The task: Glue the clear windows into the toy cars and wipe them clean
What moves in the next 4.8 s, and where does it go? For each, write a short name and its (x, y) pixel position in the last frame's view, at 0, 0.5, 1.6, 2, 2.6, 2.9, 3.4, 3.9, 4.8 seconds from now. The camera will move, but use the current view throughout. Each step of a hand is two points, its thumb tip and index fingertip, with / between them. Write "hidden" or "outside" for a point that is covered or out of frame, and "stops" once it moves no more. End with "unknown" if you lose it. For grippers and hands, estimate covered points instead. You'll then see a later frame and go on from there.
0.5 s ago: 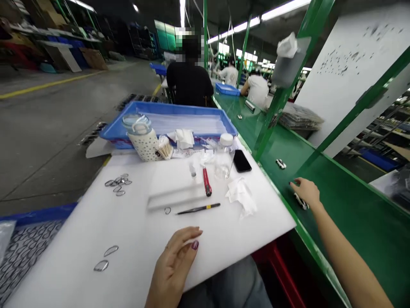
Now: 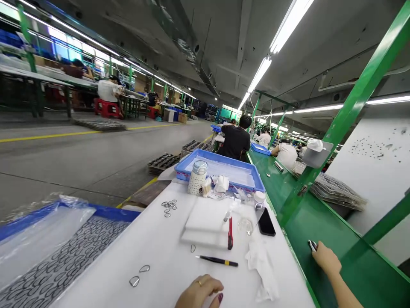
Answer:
black and white toy car: (313, 246) (250, 262) outside (215, 304) (214, 305) (214, 305) (215, 307) outside (213, 298)
clear glue syringe: (227, 215) (227, 215) (247, 233) (259, 272) (245, 277) (242, 282) (241, 282) (224, 214) (225, 216)
white wiping tissue: (263, 269) (263, 269) (263, 269) (263, 269) (263, 269) (263, 269) (263, 269) (263, 269) (269, 264)
right hand: (316, 253)/(315, 252) (266, 277)/(264, 265) (237, 239)/(234, 239) (277, 258)/(252, 290) (260, 256)/(243, 295) (256, 261)/(241, 301) (251, 264)/(238, 304) (232, 211)/(226, 216) (277, 238)/(277, 249)

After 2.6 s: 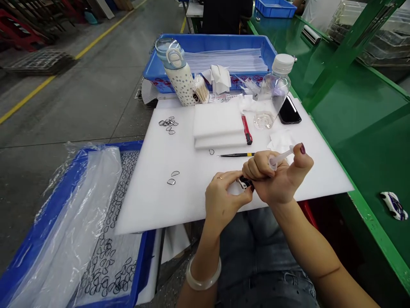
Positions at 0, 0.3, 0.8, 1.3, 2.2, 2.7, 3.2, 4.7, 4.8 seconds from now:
black and white toy car: (244, 182) (244, 182) (245, 182) (247, 192) (243, 178) stops
clear glue syringe: (275, 161) (273, 166) (271, 166) (232, 107) (235, 109) stops
white wiping tissue: (281, 142) (281, 142) (281, 142) (281, 142) (295, 147) (304, 147) (314, 145) (238, 178) (236, 183)
small clear black-rimmed window: (171, 181) (171, 181) (171, 181) (171, 181) (172, 181) (169, 183) (168, 185) (230, 183) (230, 185)
left hand: (244, 187)/(247, 177) (244, 187)/(248, 178) (245, 187)/(248, 177) (246, 197)/(248, 179) (167, 180)/(168, 179) (167, 182)/(167, 181) (164, 183)/(168, 186) (231, 181)/(233, 179) (232, 181)/(233, 180)
right hand: (301, 135)/(275, 175) (297, 141)/(274, 180) (288, 146)/(269, 183) (241, 92)/(236, 108) (306, 122)/(306, 133) unknown

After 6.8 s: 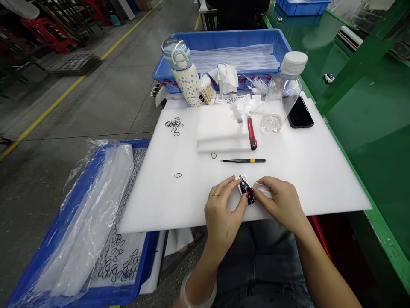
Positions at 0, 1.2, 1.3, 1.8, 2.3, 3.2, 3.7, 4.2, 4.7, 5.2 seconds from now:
black and white toy car: (247, 190) (241, 198) (241, 197) (239, 198) (241, 200) hidden hidden outside stops
black and white toy car: (329, 78) (329, 78) (329, 78) hidden hidden hidden hidden (367, 149) (347, 144) (235, 187)
white wiping tissue: (261, 187) (266, 206) (275, 187) (302, 179) stops
right hand: (254, 187)/(256, 191) (262, 210)/(255, 206) (273, 196)/(266, 190) (254, 196)/(255, 190) (249, 197)/(240, 178) (345, 114)/(349, 110) (346, 99)/(346, 110) (371, 153)/(366, 157) (358, 153)/(366, 149) (251, 164)/(250, 161)

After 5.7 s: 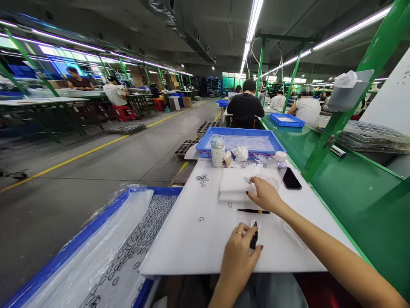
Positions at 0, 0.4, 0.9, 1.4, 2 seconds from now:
black and white toy car: (254, 234) (259, 240) (261, 246) (258, 244) (258, 244)
clear glue syringe: (249, 180) (253, 178) (281, 220) (286, 221) (284, 224)
left hand: (255, 247)/(259, 229) (262, 259)/(266, 237) (261, 249)/(262, 233) (260, 246)/(262, 235) (260, 245)/(262, 235)
right hand: (249, 191)/(250, 182) (249, 181)/(249, 186) (285, 216)/(274, 226) (304, 206)/(285, 232) (299, 207)/(282, 234)

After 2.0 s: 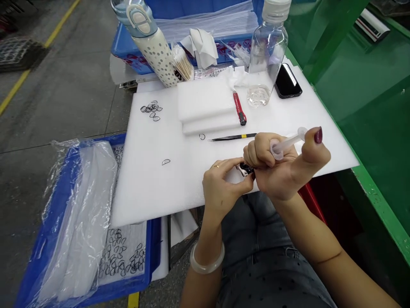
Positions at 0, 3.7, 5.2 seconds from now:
clear glue syringe: (281, 147) (215, 81) (215, 81)
white wiping tissue: hidden (306, 110) (230, 159)
clear plastic bottle with white cap: (266, 56) (327, 84) (265, 50)
left hand: (245, 173)/(248, 162) (185, 170)/(194, 170) (211, 173)/(218, 166)
right hand: (330, 102)/(276, 163) (344, 72)/(343, 71) (227, 168)/(218, 170)

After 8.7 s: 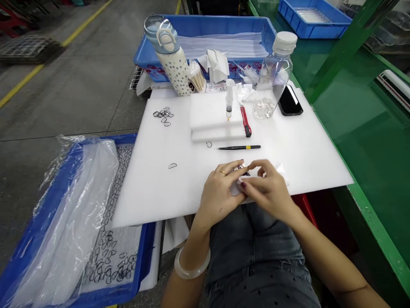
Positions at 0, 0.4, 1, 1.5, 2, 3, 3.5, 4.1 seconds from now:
black and white toy car: (243, 173) (247, 178) (247, 178) (248, 180) (391, 191) outside outside hidden
white wiping tissue: (251, 181) (282, 143) (295, 147) stops
black smartphone: (289, 101) (289, 101) (289, 101) (289, 101) (289, 101) (290, 94) (290, 92) (295, 91)
left hand: (244, 187)/(252, 168) (248, 189)/(251, 167) (247, 187)/(252, 168) (209, 168)/(214, 159) (231, 194)/(228, 181) (264, 201)/(249, 171) (278, 172)/(254, 168) (271, 169)/(250, 168)
right hand: (252, 176)/(247, 181) (280, 148)/(276, 147) (256, 187)/(250, 183) (247, 180)/(254, 159) (378, 183)/(393, 171) (284, 101)/(291, 97) (281, 107)/(301, 91) (289, 109)/(304, 90)

